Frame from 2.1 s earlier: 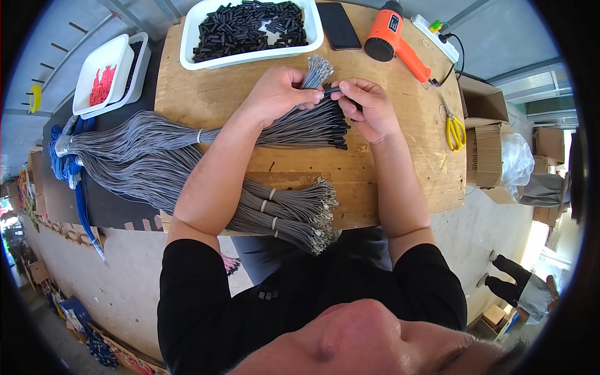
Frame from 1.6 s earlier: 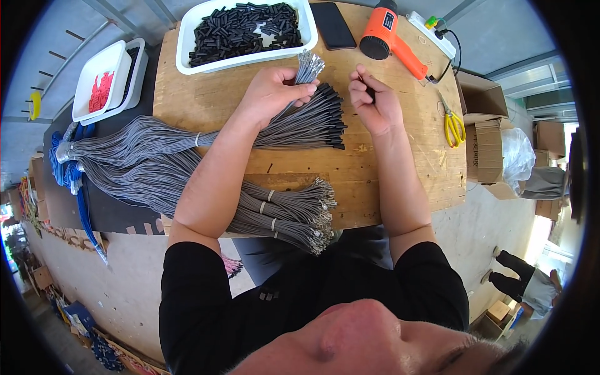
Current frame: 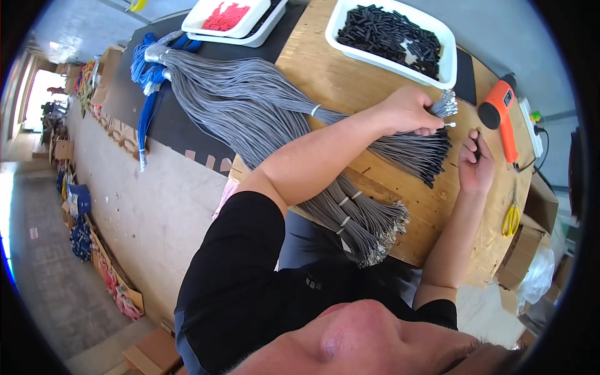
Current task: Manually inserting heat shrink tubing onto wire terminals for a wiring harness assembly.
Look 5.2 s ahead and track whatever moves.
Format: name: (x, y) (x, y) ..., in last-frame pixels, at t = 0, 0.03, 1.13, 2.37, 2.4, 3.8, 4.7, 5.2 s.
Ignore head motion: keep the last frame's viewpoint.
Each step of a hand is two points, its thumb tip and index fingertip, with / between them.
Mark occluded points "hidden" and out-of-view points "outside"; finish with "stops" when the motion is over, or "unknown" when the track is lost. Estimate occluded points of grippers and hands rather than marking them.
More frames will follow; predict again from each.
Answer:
handful of black heat shrink tubes: (476, 150) (474, 149) (461, 135) (464, 137) (463, 138) hidden (461, 145) (463, 148)
left hand: (441, 125)/(435, 125) (440, 124)/(434, 125) (434, 122)/(429, 122) (433, 126)/(429, 125) (433, 126)/(429, 125) (432, 133)/(430, 128) (434, 122)/(430, 122) (433, 122)/(431, 121)
right hand: (480, 133)/(474, 125) (479, 133)/(473, 124) (453, 132)/(454, 122) (457, 131)/(456, 122) (460, 130)/(456, 121) (456, 126)/(451, 121) (467, 129)/(460, 116) (468, 129)/(460, 118)

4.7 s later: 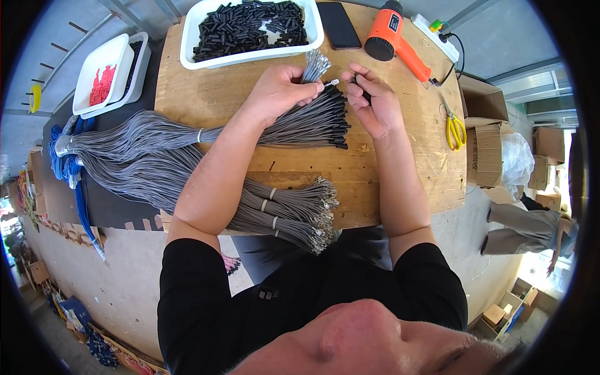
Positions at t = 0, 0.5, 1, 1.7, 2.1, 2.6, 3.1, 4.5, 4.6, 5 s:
bundle of grey wires with metal terminals: (314, 68) (313, 68) (313, 68) (317, 72) (317, 72) (317, 73) (317, 71) (318, 61) (320, 60) (329, 65)
handful of black heat shrink tubes: (364, 93) (366, 95) (356, 91) (358, 91) (360, 100) (358, 101) (363, 96) (383, 89) (382, 85) (372, 87)
left hand: (321, 87)/(319, 88) (320, 87)/(319, 86) (321, 84)/(318, 88) (322, 90)/(317, 92) (321, 90)/(319, 93) (321, 91)/(318, 93) (319, 88)/(316, 86) (324, 82)/(322, 81) (323, 82)/(321, 81) (330, 83)/(328, 80)
right hand: (362, 75)/(350, 66) (362, 74)/(349, 68) (349, 81)/(343, 74) (347, 81)/(343, 75) (351, 76)/(345, 77) (352, 78)/(341, 81) (354, 76)/(347, 77) (376, 73)/(365, 62) (374, 71)/(362, 62) (367, 73)/(360, 71)

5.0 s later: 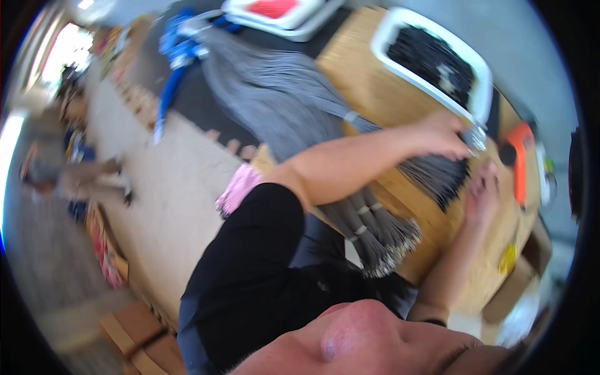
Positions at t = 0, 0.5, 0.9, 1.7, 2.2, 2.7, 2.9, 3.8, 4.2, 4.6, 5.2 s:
bundle of grey wires with metal terminals: (472, 140) (462, 132) (462, 134) (463, 139) (461, 136) (463, 139) (462, 140) (461, 143) (459, 135) stops
handful of black heat shrink tubes: (483, 177) (476, 173) (480, 171) (481, 173) (478, 180) (473, 182) (471, 182) (481, 174) (478, 178) stops
left hand: (466, 153)/(464, 149) (459, 149)/(457, 147) (459, 151)/(456, 149) (457, 156)/(456, 153) (455, 153)/(452, 150) (457, 155)/(452, 155) (456, 155)/(451, 155) (455, 158)/(456, 154) (456, 150)/(456, 149) stops
right hand: (489, 164)/(485, 159) (475, 162)/(476, 155) (474, 161)/(476, 153) (477, 161)/(477, 155) (483, 161)/(477, 156) (479, 161)/(471, 158) (477, 161)/(470, 158) (474, 160)/(474, 156) (481, 163)/(480, 153) (489, 163)/(486, 155) (487, 163)/(485, 156)

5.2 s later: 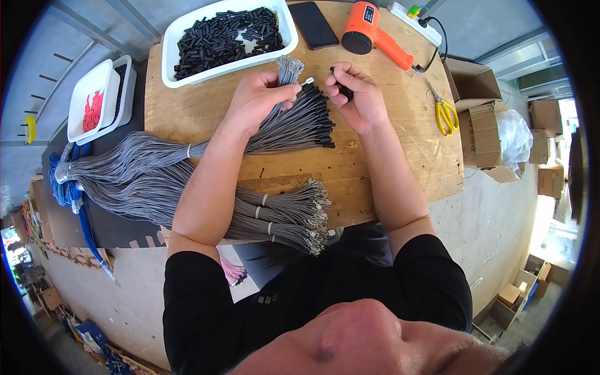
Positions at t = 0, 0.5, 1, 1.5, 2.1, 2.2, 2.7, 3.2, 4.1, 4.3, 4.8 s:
left hand: (297, 88)/(297, 89) (297, 89)/(299, 88) (299, 91)/(299, 92) (301, 92)/(300, 91) (301, 93)/(299, 94) (301, 93)/(298, 94) (301, 93)/(299, 95) (304, 98)/(302, 92) (300, 89)/(300, 89) stops
right hand: (341, 71)/(334, 66) (325, 84)/(321, 74) (324, 82)/(320, 74) (323, 83)/(318, 76) (328, 76)/(317, 81) (329, 75)/(318, 81) (328, 79)/(317, 81) (324, 79)/(318, 74) (342, 74)/(336, 64) (340, 73)/(335, 65) (326, 85)/(322, 76)

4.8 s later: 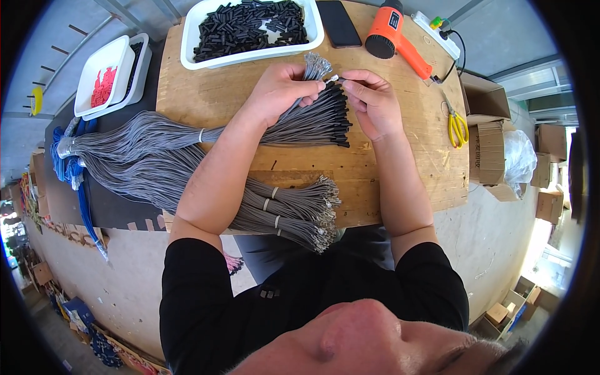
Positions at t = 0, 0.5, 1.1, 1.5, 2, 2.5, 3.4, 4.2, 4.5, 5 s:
handful of black heat shrink tubes: (360, 86) (361, 85) (361, 85) (364, 85) (361, 97) (361, 98) (360, 96) (360, 84) (363, 90) (359, 84)
right hand: (348, 84)/(345, 75) (349, 84)/(349, 74) (349, 85)/(347, 75) (350, 82)/(348, 74) (357, 74)/(344, 77) (354, 76)/(343, 78) (344, 82)/(342, 80) (356, 66)/(351, 67) (357, 68)/(350, 68) (344, 81)/(342, 72)

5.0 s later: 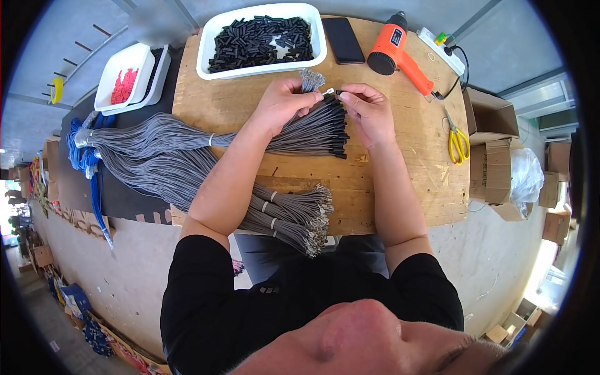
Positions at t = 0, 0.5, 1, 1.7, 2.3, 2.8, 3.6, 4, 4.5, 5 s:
handful of black heat shrink tubes: (358, 98) (357, 99) (356, 100) (361, 109) (355, 114) (363, 110) (361, 103) (360, 110) (362, 103) (366, 94)
right hand: (343, 95)/(342, 87) (344, 94)/(342, 85) (345, 94)/(342, 87) (358, 87)/(348, 89) (349, 92)/(339, 94) (353, 89)/(349, 85) (338, 97)/(339, 91) (339, 100)/(341, 92) (347, 97)/(346, 90) (367, 87)/(364, 76)

